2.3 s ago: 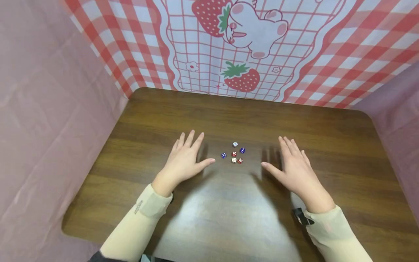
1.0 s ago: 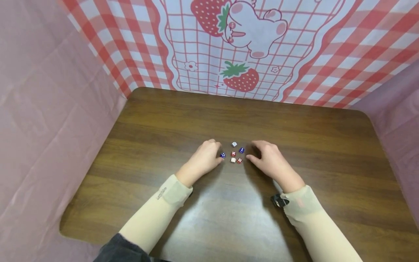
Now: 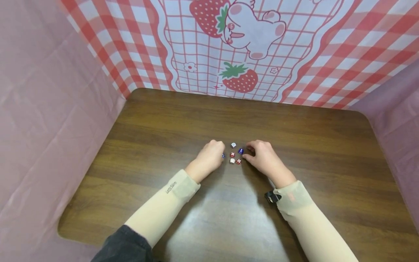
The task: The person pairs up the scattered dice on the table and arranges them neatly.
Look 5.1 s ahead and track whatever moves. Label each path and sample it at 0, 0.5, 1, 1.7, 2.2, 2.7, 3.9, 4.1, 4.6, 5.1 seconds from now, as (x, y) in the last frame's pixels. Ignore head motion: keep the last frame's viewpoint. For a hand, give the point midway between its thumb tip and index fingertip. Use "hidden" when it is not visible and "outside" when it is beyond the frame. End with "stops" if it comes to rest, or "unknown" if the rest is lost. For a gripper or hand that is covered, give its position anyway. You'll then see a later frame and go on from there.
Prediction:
blue die: (223, 156) (224, 161) (228, 172) (229, 178) (229, 178) (228, 178) (230, 179) stops
blue die: (241, 151) (241, 151) (241, 151) (241, 151) (246, 154) (248, 163) (233, 178) stops
left hand: (224, 156) (225, 158) (229, 168) (228, 174) (228, 174) (228, 174) (230, 174) stops
right hand: (248, 150) (248, 150) (246, 151) (245, 152) (249, 155) (251, 164) (239, 180) stops

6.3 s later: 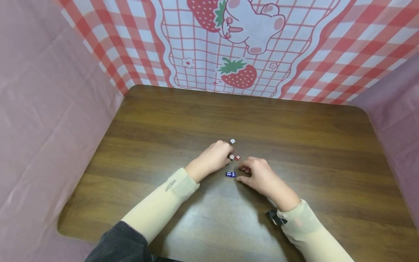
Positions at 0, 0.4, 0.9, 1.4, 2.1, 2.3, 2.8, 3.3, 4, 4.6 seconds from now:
white die: (232, 156) (232, 157) (231, 158) (229, 161) stops
white die: (232, 141) (232, 141) (232, 141) (232, 141) (232, 141) (232, 141) (232, 141) (237, 142) (248, 149) (245, 162)
right hand: (242, 174) (244, 172) (248, 165) (248, 149) (238, 141) (237, 140) (235, 141) (240, 143) (251, 150) (249, 163)

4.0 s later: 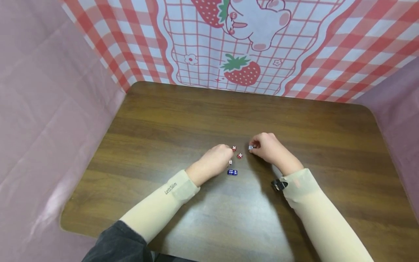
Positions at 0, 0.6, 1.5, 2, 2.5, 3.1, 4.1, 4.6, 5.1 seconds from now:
white die: (251, 148) (248, 161) (240, 164) (236, 164) stops
left hand: (231, 160) (231, 160) (231, 160) (232, 160) (233, 161) (233, 160) (237, 148) (233, 150) (233, 155)
right hand: (254, 149) (252, 162) (245, 165) (242, 165) (241, 165) (242, 164) (246, 164) (241, 165) (242, 164)

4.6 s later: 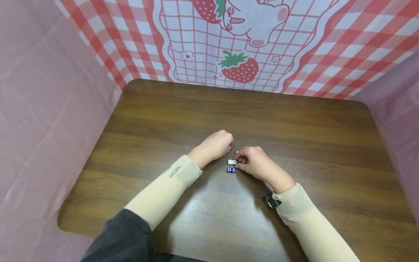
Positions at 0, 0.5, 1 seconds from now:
right hand: (240, 163) (240, 162) (242, 153)

